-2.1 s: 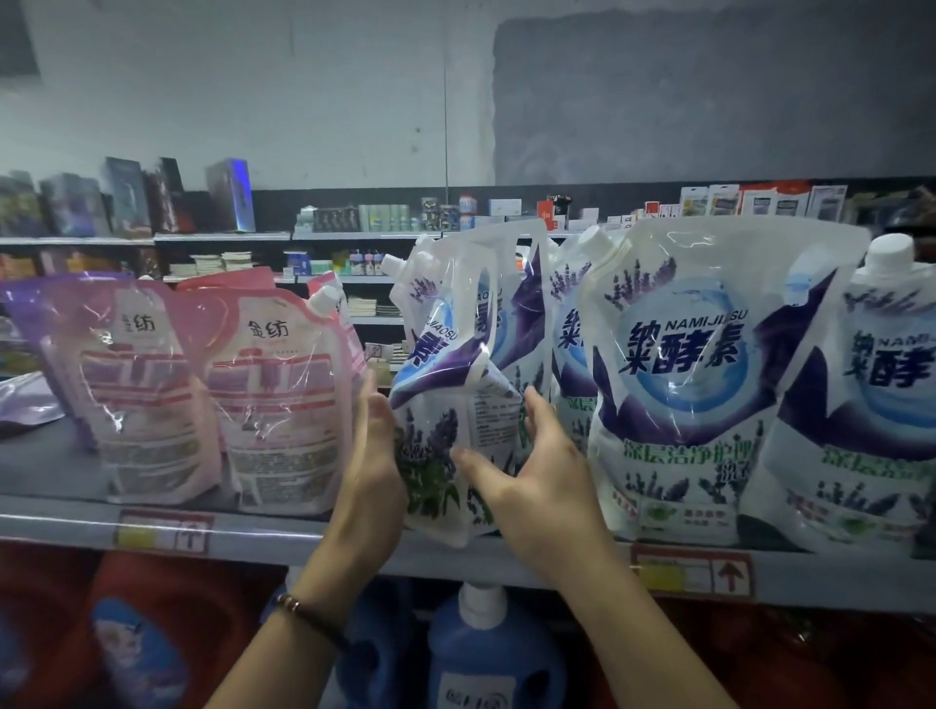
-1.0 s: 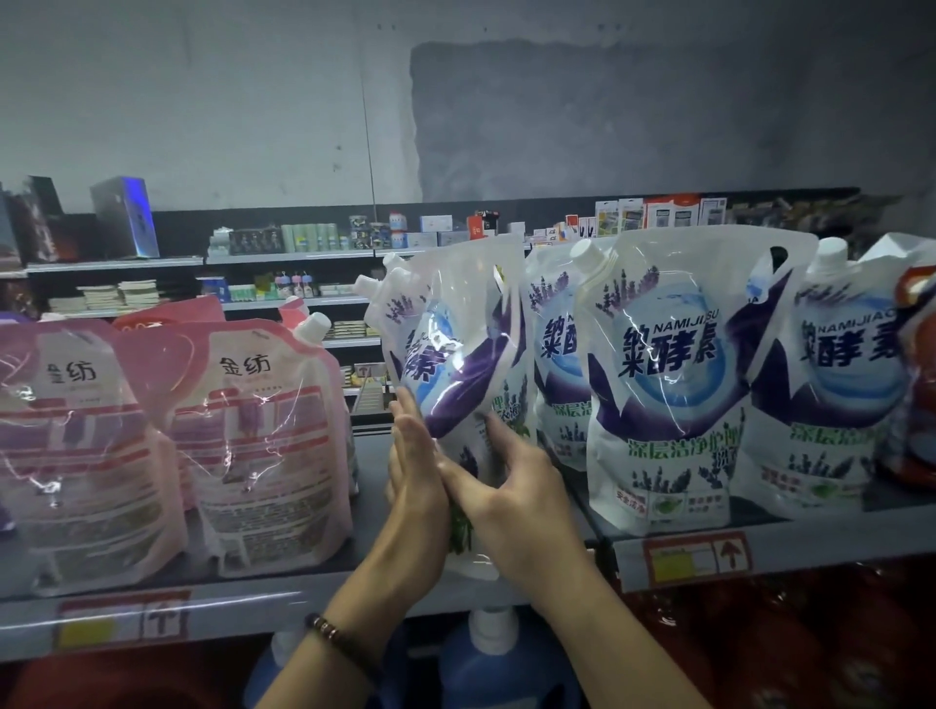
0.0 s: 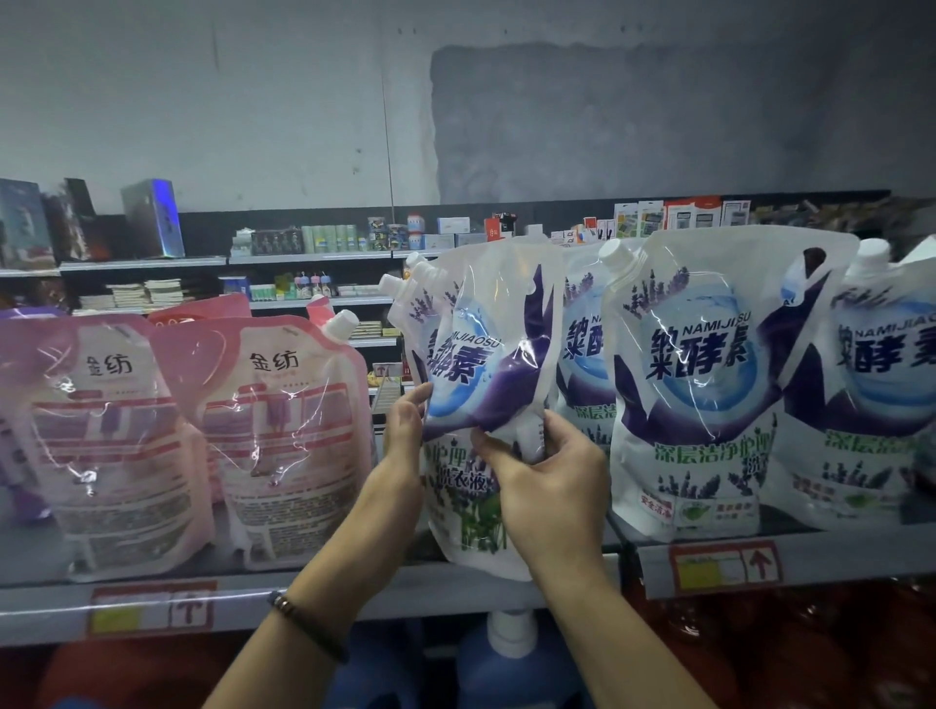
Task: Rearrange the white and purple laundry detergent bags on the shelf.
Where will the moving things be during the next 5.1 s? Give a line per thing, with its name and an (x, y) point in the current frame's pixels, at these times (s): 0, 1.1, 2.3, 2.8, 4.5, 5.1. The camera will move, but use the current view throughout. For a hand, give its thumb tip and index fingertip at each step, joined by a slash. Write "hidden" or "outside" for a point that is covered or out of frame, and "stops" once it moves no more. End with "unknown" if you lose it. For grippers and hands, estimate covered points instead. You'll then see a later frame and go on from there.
white and purple detergent pouch: (486, 398) (484, 386) (495, 384) (496, 390) (501, 417) (501, 417)
white and purple detergent pouch: (404, 314) hidden hidden hidden (469, 259) hidden
left hand: (401, 398)/(433, 380) (496, 492)/(458, 418) (510, 508)/(455, 418) (507, 522)/(457, 428) (425, 299)/(437, 301) unknown
right hand: (472, 432)/(494, 433) (533, 405)/(518, 386) (551, 406)/(535, 383) (551, 411)/(541, 390) (504, 261)/(505, 254) unknown

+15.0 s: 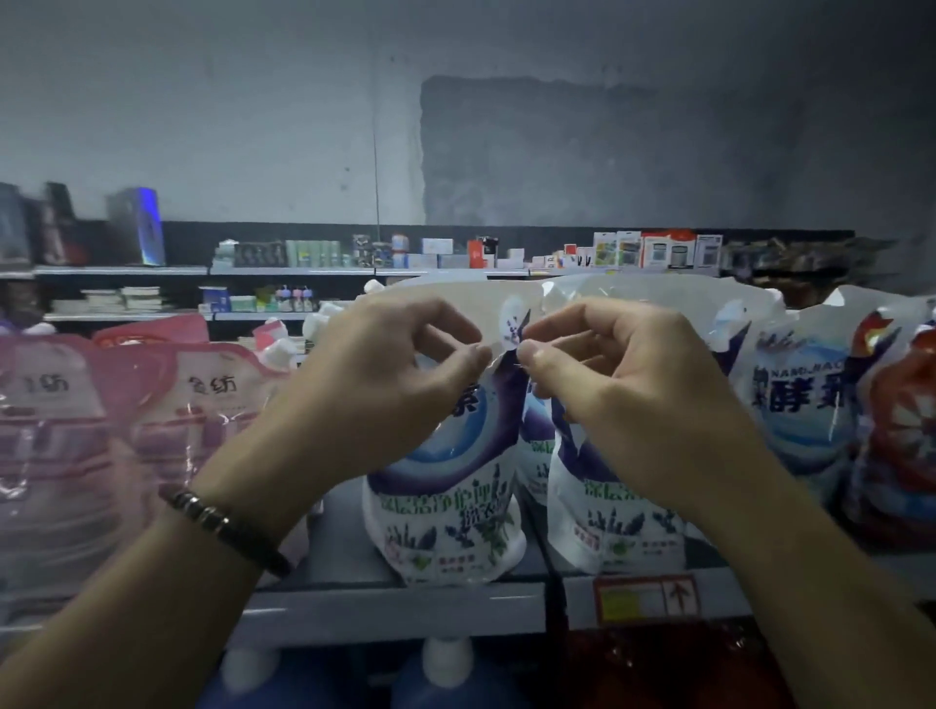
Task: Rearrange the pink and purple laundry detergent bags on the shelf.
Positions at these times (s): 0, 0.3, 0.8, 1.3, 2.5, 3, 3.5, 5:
pink Comfort softener pouch: (212, 431) (212, 431) (212, 431) (212, 431) (210, 452) (148, 454) (172, 446) (268, 451)
left hand: (493, 348)/(486, 344) (367, 448)/(368, 440) (141, 560)/(126, 525) (162, 577)/(118, 490) (261, 589)/(192, 467) unknown
right hand: (523, 344)/(528, 345) (429, 432)/(431, 432) (282, 538)/(292, 519) (250, 493)/(297, 463) (189, 508)/(202, 484) (86, 562)/(86, 531) (223, 502)/(238, 466) (256, 523)/(298, 473)

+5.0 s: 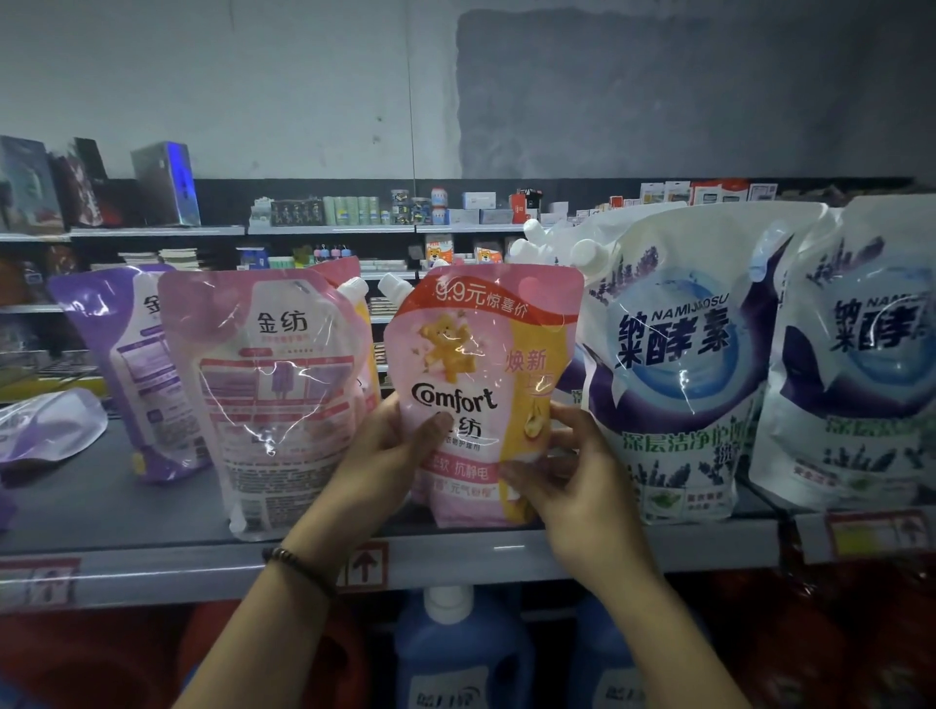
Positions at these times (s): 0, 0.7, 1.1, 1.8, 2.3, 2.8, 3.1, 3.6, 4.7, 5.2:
pink Comfort softener pouch: (480, 395) (472, 400) (463, 399) stops
pink Comfort softener pouch: (467, 277) (467, 277) (467, 277) (467, 277) (467, 277) (450, 261) (467, 272) (465, 265) stops
left hand: (448, 416)/(456, 407) (458, 470)/(442, 415) (444, 465)/(427, 413) (365, 274)/(370, 279) (445, 216)/(447, 210) (454, 289)/(479, 281) (456, 281)/(470, 282) (445, 276)/(445, 285) (432, 280)/(439, 295) (434, 280)/(433, 301)
right hand: (499, 464)/(531, 414) (489, 476)/(523, 422) (482, 476)/(514, 416) (505, 219)/(510, 228) (478, 220)/(504, 236) (459, 280)/(485, 278) (496, 285)/(496, 287) (501, 285)/(510, 287) (514, 275)/(526, 276) (522, 269)/(536, 278)

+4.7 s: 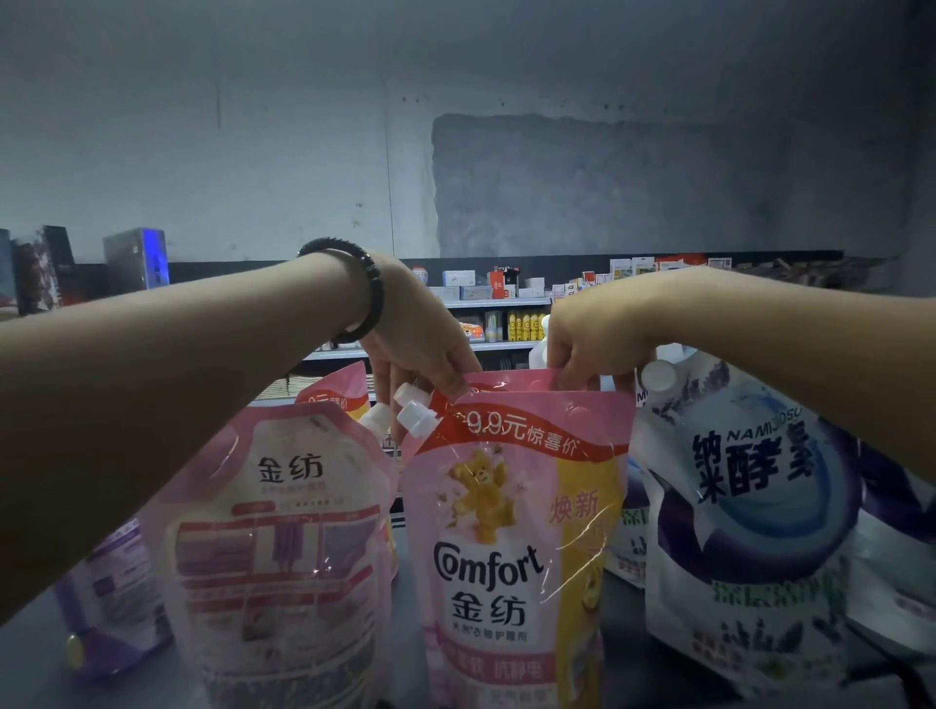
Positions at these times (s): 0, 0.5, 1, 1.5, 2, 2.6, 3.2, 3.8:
pink Comfort softener pouch: (509, 382) (507, 382) (506, 385) (387, 503) stops
left hand: (461, 394)/(468, 410) (465, 395)/(464, 419) (437, 395)/(439, 390) (473, 333)/(446, 360) (403, 331)/(395, 360) (172, 514)/(202, 494) (194, 609)/(155, 601) (254, 674)/(243, 598)
right hand: (554, 386)/(574, 391) (561, 378)/(584, 392) (562, 356)/(577, 381) (502, 311)/(522, 339) (437, 334)/(451, 370) (349, 509)/(354, 552) (301, 637)/(325, 584) (231, 707)/(322, 593)

